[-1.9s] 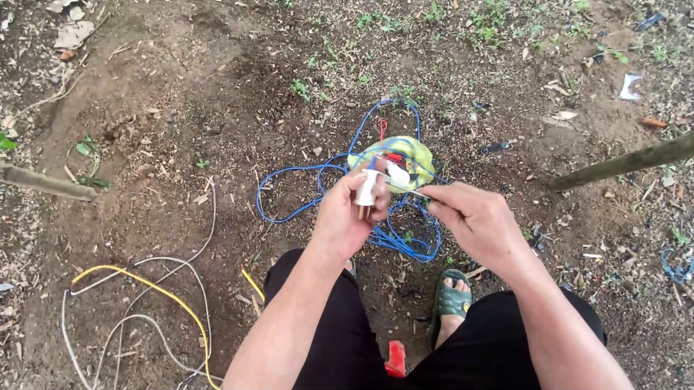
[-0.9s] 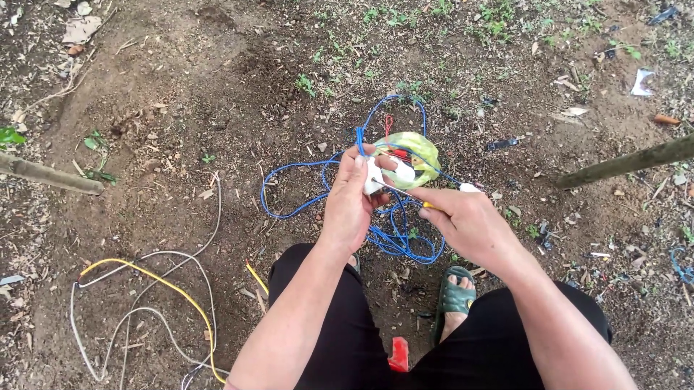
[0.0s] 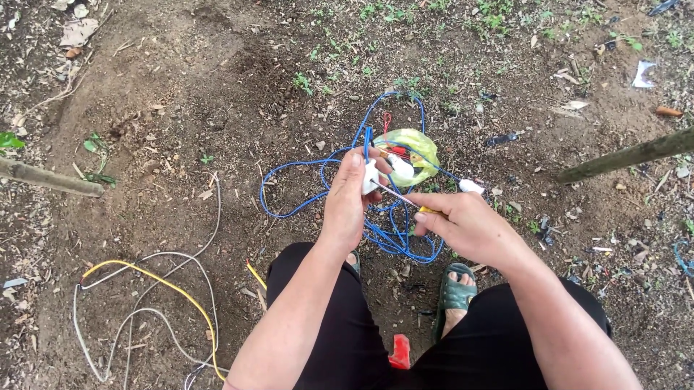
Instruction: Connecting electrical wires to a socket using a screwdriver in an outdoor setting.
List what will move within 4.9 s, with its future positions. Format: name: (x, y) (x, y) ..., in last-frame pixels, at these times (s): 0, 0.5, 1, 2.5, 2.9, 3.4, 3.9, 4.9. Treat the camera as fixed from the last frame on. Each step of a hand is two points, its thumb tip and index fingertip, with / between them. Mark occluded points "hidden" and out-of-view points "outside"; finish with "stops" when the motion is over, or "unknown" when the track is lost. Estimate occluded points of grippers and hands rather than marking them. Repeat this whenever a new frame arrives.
white plug on blue cable: (370, 177) (368, 171) (365, 176) (361, 175) (359, 169) (364, 169) (355, 173) (361, 175)
yellow and red screwdriver: (423, 209) (403, 195) (422, 197) (409, 198) (393, 215) (400, 220) (397, 205) (389, 198)
left hand: (354, 158)/(378, 155) (358, 155)/(381, 149) (349, 154)/(376, 151) (352, 153)/(372, 153) (351, 150)/(372, 157) (353, 151)/(379, 164) (335, 145)/(364, 151) (351, 147)/(375, 159)
right hand: (421, 215)/(408, 200) (416, 205)/(407, 192) (421, 198)/(417, 171) (405, 201)/(423, 206) (393, 204)/(382, 214) (398, 211)/(376, 217) (403, 208)/(392, 202) (414, 207)/(394, 191)

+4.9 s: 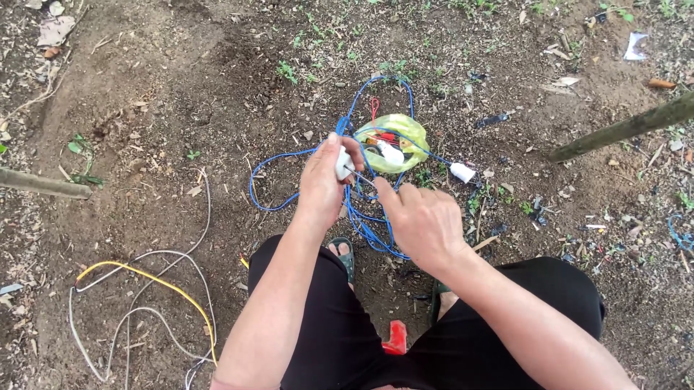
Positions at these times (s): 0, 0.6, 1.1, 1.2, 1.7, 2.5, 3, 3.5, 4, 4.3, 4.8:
white plug on blue cable: (344, 164) (360, 157) (374, 171) (373, 170) (401, 182) (388, 183) (380, 182) (375, 183) (374, 186) (372, 186) (369, 184)
yellow and red screwdriver: (373, 185) (424, 158) (440, 165) (438, 162) (443, 171) (426, 177) (402, 178) (396, 182) (400, 184) (405, 180) (393, 181)
left hand: (332, 135)/(358, 147) (357, 155)/(362, 129) (373, 161)/(392, 151) (371, 157)/(392, 150) (395, 172)/(407, 160) (381, 171)/(393, 162) (371, 176)/(378, 166) (366, 181)/(368, 174) (367, 183)/(365, 176) stops
right hand: (399, 193)/(378, 179) (439, 148)/(442, 148) (461, 164)/(474, 147) (459, 165)/(469, 135) (457, 166)/(459, 157) (436, 183)/(446, 163) (415, 181)/(410, 170) (405, 187)/(397, 176) (393, 189)/(390, 172) (401, 183)/(385, 163) (396, 181)/(398, 172)

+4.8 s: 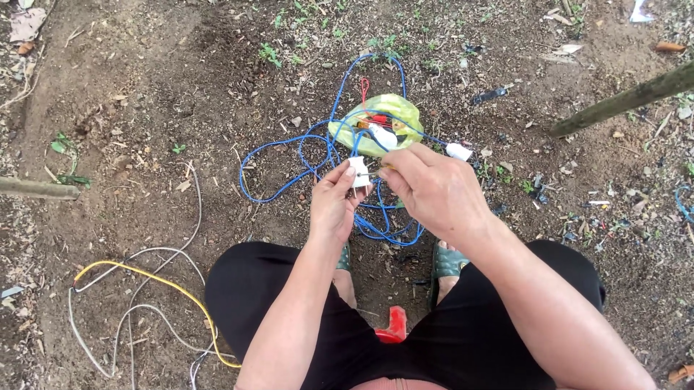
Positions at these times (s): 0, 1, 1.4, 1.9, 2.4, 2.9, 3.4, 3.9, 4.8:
white plug on blue cable: (359, 172) (364, 172) (374, 177) (380, 172) (383, 170) (366, 134) (357, 138) (362, 137) (362, 135)
yellow and red screwdriver: (378, 172) (396, 176) (405, 176) (404, 172) (426, 161) (481, 156) (497, 164) (497, 171) (482, 168)
left hand: (353, 171)/(351, 161) (360, 174)/(358, 166) (369, 180)/(368, 171) (373, 177)/(371, 166) (373, 175)/(372, 165) (356, 140)/(357, 136) (349, 143)/(350, 139) (351, 145)/(353, 140) (351, 157)/(345, 152)
right hand: (381, 172)/(383, 162) (396, 177)/(415, 178) (397, 176)/(402, 164) (400, 165)/(397, 157) (425, 157)/(423, 149) (484, 158)/(474, 146) (501, 170)/(491, 159) (500, 177)/(491, 165) (486, 173)/(477, 161)

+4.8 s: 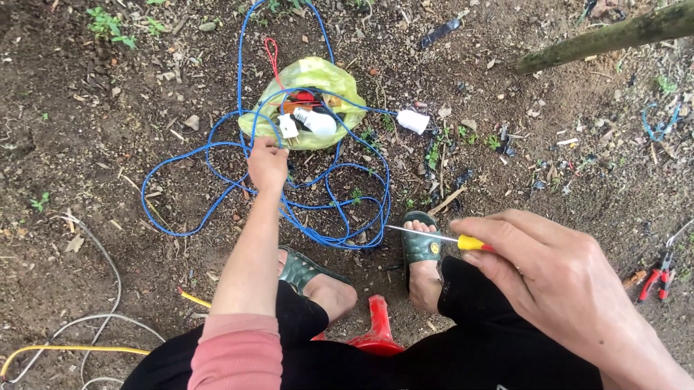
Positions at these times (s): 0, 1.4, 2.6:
yellow and red screwdriver: (464, 242) (495, 136) (321, 139)
left hand: (284, 149)/(274, 142) (216, 239)/(203, 209) (120, 229)/(106, 204)
right hand: (471, 254)/(455, 227) (478, 142)/(460, 124) (317, 153)/(323, 134)

